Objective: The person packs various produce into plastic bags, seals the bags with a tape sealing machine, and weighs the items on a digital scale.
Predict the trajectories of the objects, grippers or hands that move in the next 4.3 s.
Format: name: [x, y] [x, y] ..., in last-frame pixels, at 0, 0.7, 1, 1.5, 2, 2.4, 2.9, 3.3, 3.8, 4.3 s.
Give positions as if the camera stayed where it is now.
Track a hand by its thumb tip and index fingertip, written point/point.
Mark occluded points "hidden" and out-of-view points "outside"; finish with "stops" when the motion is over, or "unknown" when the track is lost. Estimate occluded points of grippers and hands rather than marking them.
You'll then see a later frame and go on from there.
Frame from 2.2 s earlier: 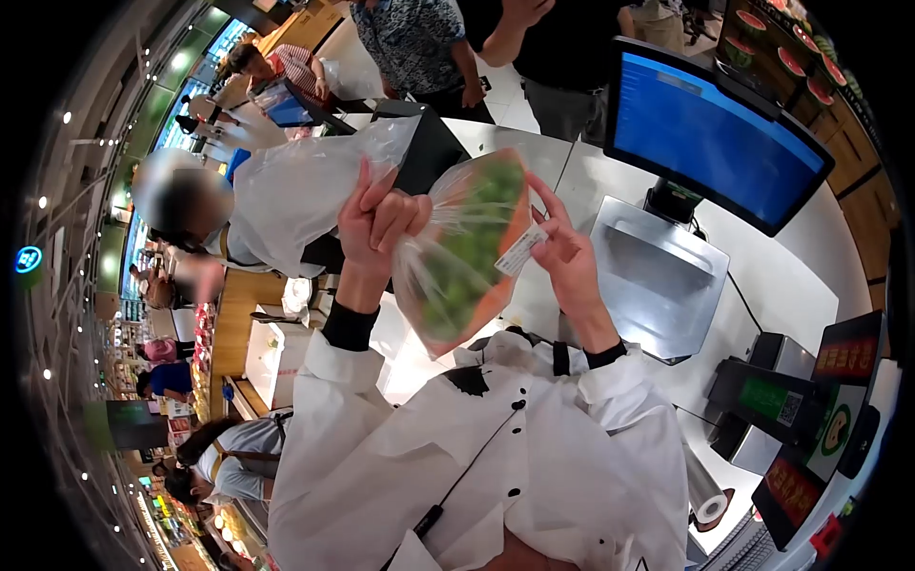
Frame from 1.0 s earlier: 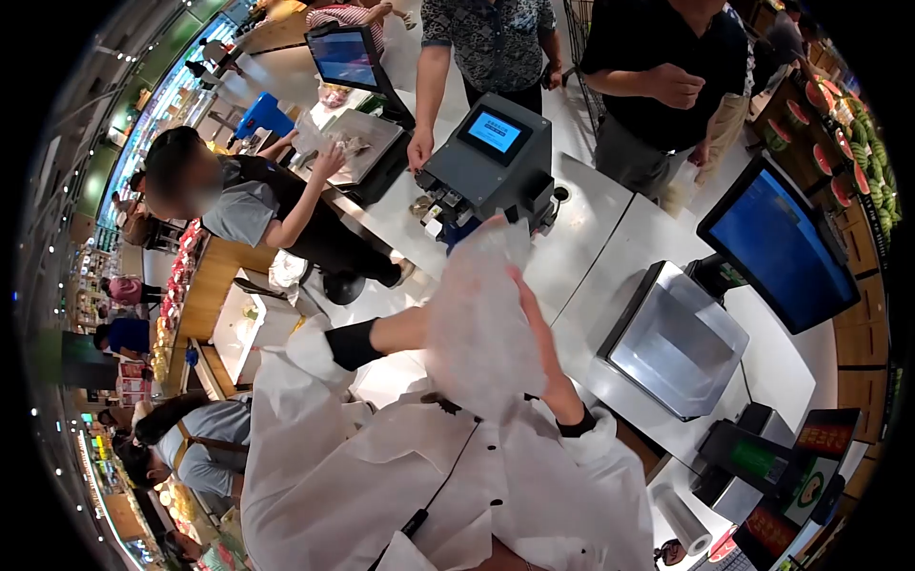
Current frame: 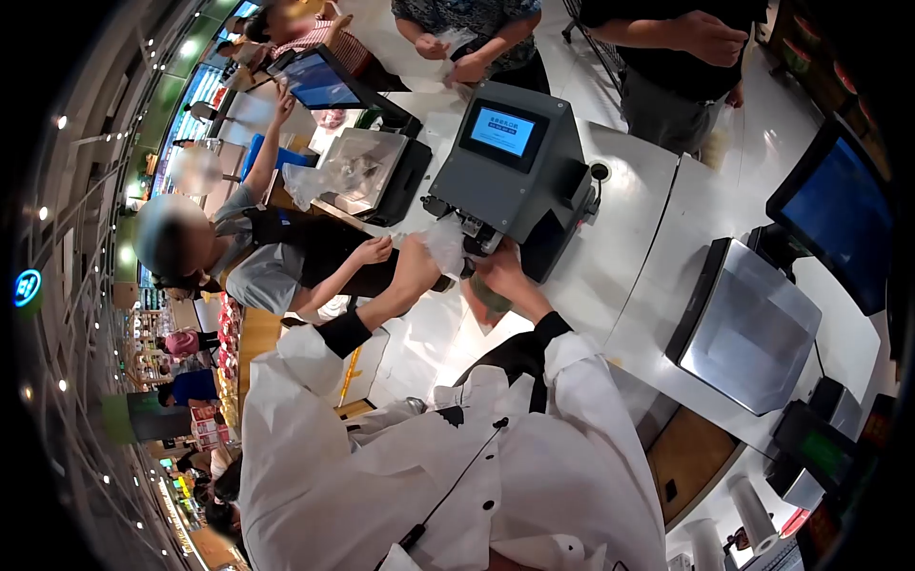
bag of green vegetables and carrots: [486, 293] [498, 310] [567, 333] [677, 207] [666, 145] outside outside outside outside hidden
left hand: [457, 251]/[457, 246] [496, 294]/[497, 274] [564, 273]/[564, 271] [667, 153]/[674, 142] [654, 76]/[653, 73] [651, 235]/[660, 234] [550, 305]/[557, 311] [600, 351]/[609, 354] [611, 411]/[619, 413] [600, 417]/[612, 410]
right hand: [471, 262]/[467, 248] [498, 285]/[495, 260] [558, 319]/[595, 276] [660, 238]/[693, 216] [674, 320]/[688, 306] [665, 386]/[671, 375] [659, 371]/[655, 363] [673, 382]/[667, 374] [680, 408]/[674, 400] [694, 428]/[688, 423]

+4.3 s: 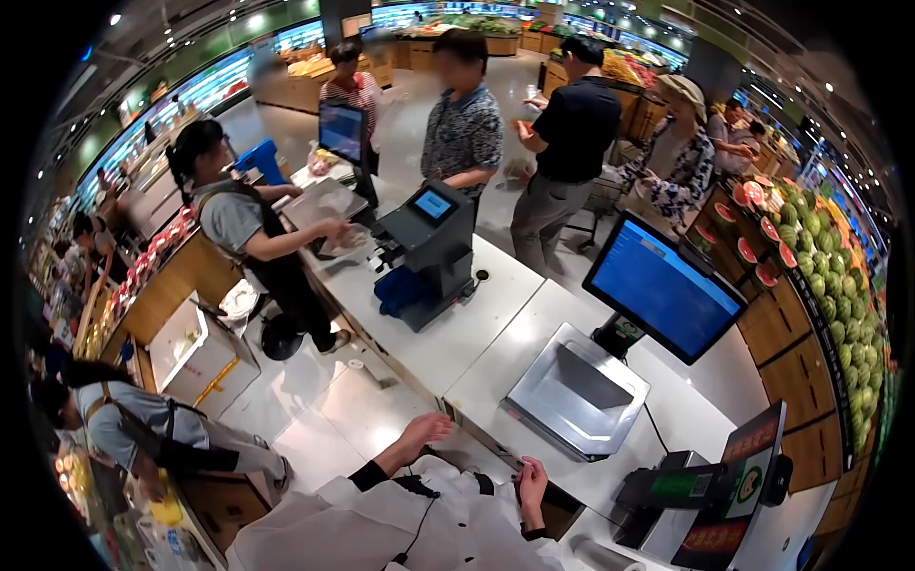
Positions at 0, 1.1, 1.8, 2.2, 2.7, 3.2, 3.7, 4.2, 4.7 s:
bag of green beans: hidden [511, 340] [511, 340] [511, 340] [511, 340] [457, 344] [473, 361] [588, 367] [608, 349]
left hand: [437, 414]/[449, 419] [446, 413]/[460, 410] [480, 340]/[470, 330] [438, 366]/[438, 367] [424, 352]/[425, 354] [487, 361]/[492, 336] [515, 390]/[523, 377] [557, 392]/[577, 380] [490, 351]/[493, 356]
right hand: [525, 465]/[519, 460] [536, 458]/[528, 463] [555, 442]/[558, 436] [522, 343]/[545, 330] [529, 333]/[530, 335] [482, 361]/[483, 359] [483, 405]/[506, 375] [580, 402]/[596, 375] [656, 430]/[668, 419]

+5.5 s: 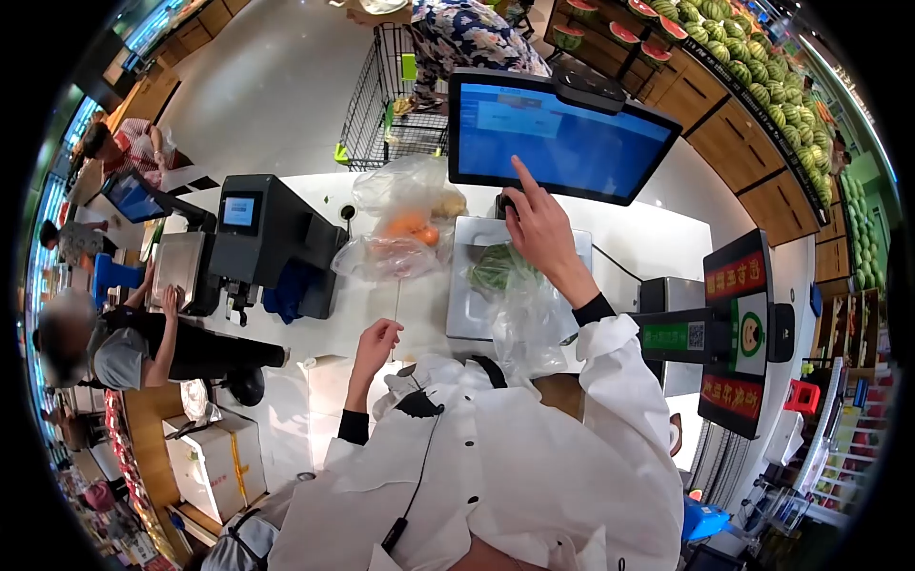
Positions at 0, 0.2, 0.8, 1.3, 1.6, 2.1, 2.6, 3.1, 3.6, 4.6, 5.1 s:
bag of green beans: [506, 271] [506, 271] [525, 266] [602, 261] [656, 204] [567, 261] [530, 281] stops
left hand: [395, 326]/[400, 330] [415, 321]/[416, 320] [532, 274]/[554, 261] [596, 150]/[610, 174] outside/[659, 21] [656, 276]/[680, 241] [522, 328]/[533, 293] [422, 341]/[422, 339] [402, 343]/[402, 342] [444, 315]/[445, 312] [479, 285]/[480, 277]
right hand: [515, 211]/[513, 194] [540, 223]/[539, 204] [605, 349]/[605, 340] [544, 283]/[568, 250] [680, 278]/[662, 214] [540, 298]/[544, 276] [543, 347]/[537, 341] [613, 262]/[617, 253] [511, 186]/[505, 168] [621, 348]/[621, 343] [580, 348]/[588, 338]

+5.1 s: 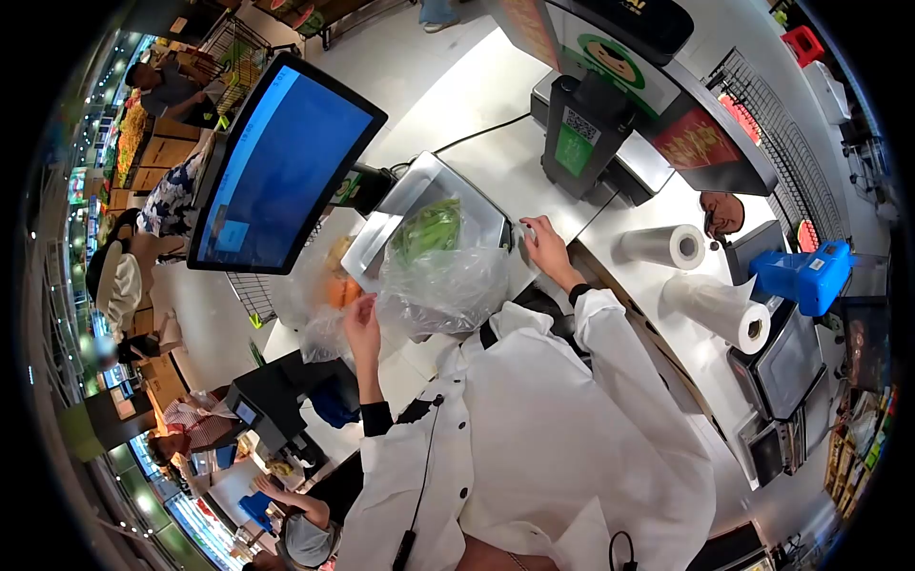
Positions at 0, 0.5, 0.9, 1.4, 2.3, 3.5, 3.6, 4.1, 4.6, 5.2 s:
bag of green beans: [432, 237] [432, 237] [432, 235] [381, 244] [373, 340] [379, 446] [371, 435] [351, 440] [345, 440] [333, 446]
white price label: [528, 233] [542, 236] [554, 238] [433, 279] [352, 349] hidden hidden hidden hidden hidden
left hand: [377, 304]/[373, 296] [416, 303]/[381, 273] [429, 253]/[406, 222] [305, 266]/[322, 242] [288, 357]/[305, 330] [327, 467]/[311, 451] [330, 466]/[317, 450] [317, 475]/[310, 468] [302, 448]/[295, 444] [293, 458]/[293, 456]
right hand: [526, 238]/[524, 222] [517, 236]/[520, 226] [554, 246]/[559, 238] [439, 277]/[442, 263] [351, 322]/[336, 289] [389, 369]/[388, 370] [382, 378]/[381, 376] [365, 415]/[362, 401] [337, 419]/[341, 421] [327, 423]/[327, 416]

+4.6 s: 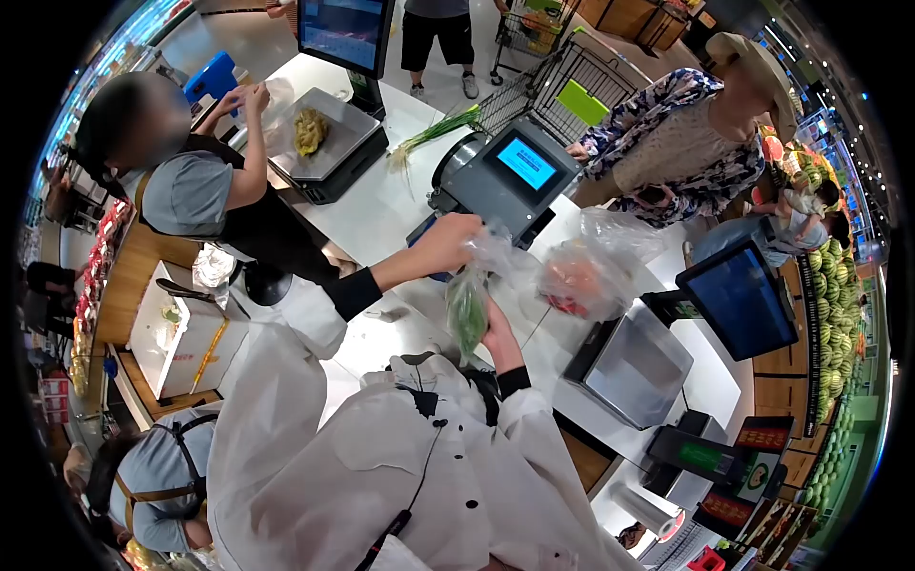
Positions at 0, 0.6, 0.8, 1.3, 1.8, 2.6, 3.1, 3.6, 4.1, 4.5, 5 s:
bag of green beans: [467, 308] [450, 284] [450, 284] [541, 338] [564, 318] [617, 233] [683, 209] hidden hidden hidden hidden
bag of red chili peppers: [575, 283] [575, 283] [575, 283] [575, 283] [566, 281] [639, 424] [664, 354] [646, 348] stops
left hand: [472, 254]/[481, 245] [450, 234]/[449, 231] [451, 232]/[449, 230] [526, 311]/[540, 298] [540, 282]/[535, 289] [599, 182]/[584, 175] [626, 303]/[623, 295] [615, 324]/[613, 322] [570, 296]/[570, 295] [554, 321]/[554, 321] [580, 333]/[576, 335]
right hand: [479, 286]/[467, 284] [454, 258]/[452, 251] [456, 260]/[454, 253] [543, 340]/[561, 332] [594, 293]/[601, 285] [698, 408]/[693, 409] [673, 375]/[678, 371] [634, 384]/[645, 369] [680, 383]/[689, 378] [709, 302]/[722, 295] [672, 433]/[674, 431]

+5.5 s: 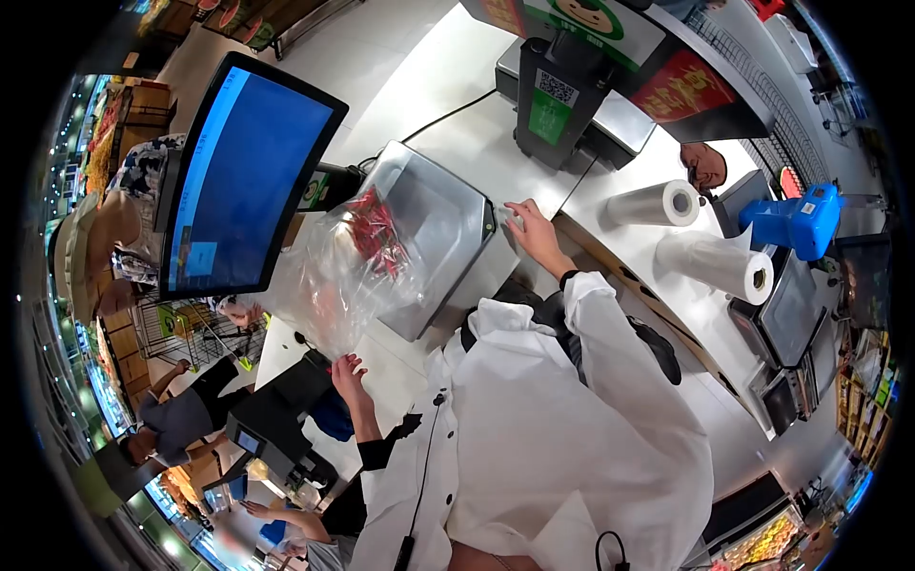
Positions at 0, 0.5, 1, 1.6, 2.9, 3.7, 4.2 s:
bag of red chili peppers: [372, 233] [372, 233] [365, 258] [355, 335] [288, 521] [310, 515] [327, 520]
white price label: hidden hidden [465, 228] hidden [294, 414] [289, 526] [283, 524]
left hand: [341, 357]/[347, 354] [364, 343]/[371, 335] [336, 291]/[335, 279] [371, 366]/[341, 340] [221, 520]/[239, 521] [232, 515]/[254, 528] [244, 512]/[264, 530]
right hand: [510, 223]/[509, 208] [503, 217]/[505, 212] [445, 241]/[452, 183] [321, 362]/[309, 314] [309, 423]/[296, 402] [284, 530]/[271, 516] [290, 533]/[251, 515]

